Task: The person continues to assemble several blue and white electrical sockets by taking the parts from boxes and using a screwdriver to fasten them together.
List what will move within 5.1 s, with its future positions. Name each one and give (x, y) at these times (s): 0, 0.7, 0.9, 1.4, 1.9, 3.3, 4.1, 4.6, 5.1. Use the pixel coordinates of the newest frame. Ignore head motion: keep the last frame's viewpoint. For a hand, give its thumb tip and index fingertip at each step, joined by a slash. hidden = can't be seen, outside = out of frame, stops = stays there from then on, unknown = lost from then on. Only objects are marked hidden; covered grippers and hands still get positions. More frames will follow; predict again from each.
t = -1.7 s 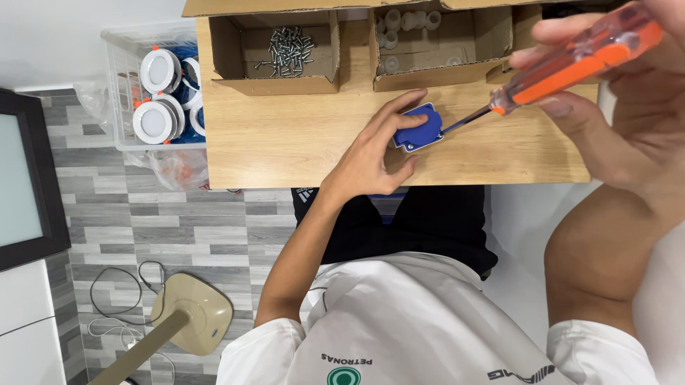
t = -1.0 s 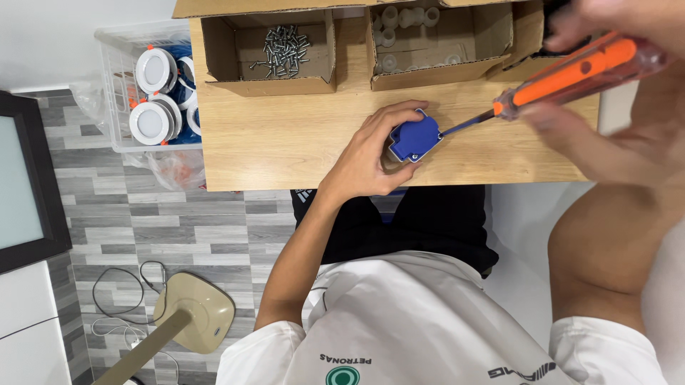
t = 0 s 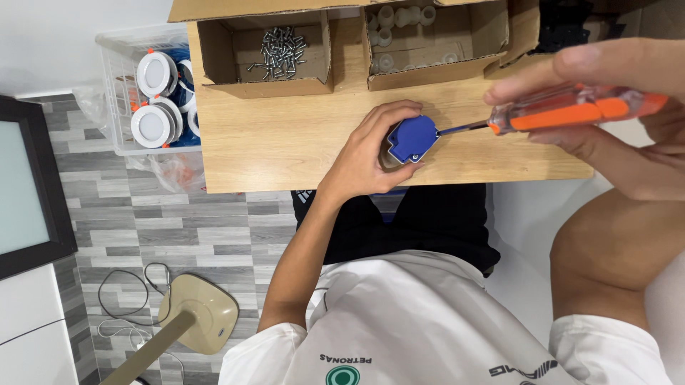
orange-handled screwdriver: (557, 113) (533, 110) (544, 115) (536, 102) (536, 115) (535, 126) (538, 127) (545, 143) (451, 106)
blue and white electrical socket: (410, 141) (411, 142) (411, 141) (411, 140) (410, 140) (410, 141) (407, 147) (415, 153) (417, 154)
left hand: (427, 170)/(420, 120) (428, 170)/(422, 120) (428, 170)/(422, 120) (427, 170)/(421, 118) (428, 169)/(420, 119) (427, 171)/(420, 120) (422, 174)/(415, 124) (429, 190)/(431, 135) (430, 168)/(436, 148)
right hand: (547, 135)/(561, 56) (484, 167)/(539, 51) (529, 137)/(496, 92) (468, 138)/(554, 54) (495, 103)/(493, 118) (522, 137)/(477, 114) (551, 148)/(532, 103) (558, 197)/(538, 97) unknown

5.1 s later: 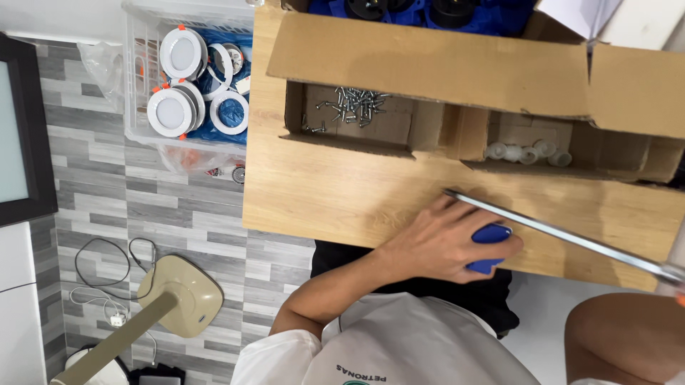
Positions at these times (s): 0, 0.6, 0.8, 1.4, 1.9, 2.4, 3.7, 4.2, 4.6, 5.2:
orange-handled screwdriver: (552, 227) (445, 158) (422, 148) (551, 215) (622, 329) (567, 370) (490, 382) outside outside (525, 353)
blue and white electrical socket: (487, 248) (493, 261) (495, 262) (498, 249) (494, 261) (494, 261) (494, 261) (494, 261) (490, 253) (489, 249)
small silver screw: hidden hidden hidden (377, 132) (475, 237) (429, 317) hidden outside outside outside
left hand: (499, 267)/(513, 252) (500, 260)/(515, 256) (503, 259)/(527, 256) (514, 287)/(527, 234) (437, 293)/(439, 257) (434, 326)/(444, 308) (446, 377)/(446, 343) outside outside (544, 345)/(553, 379)

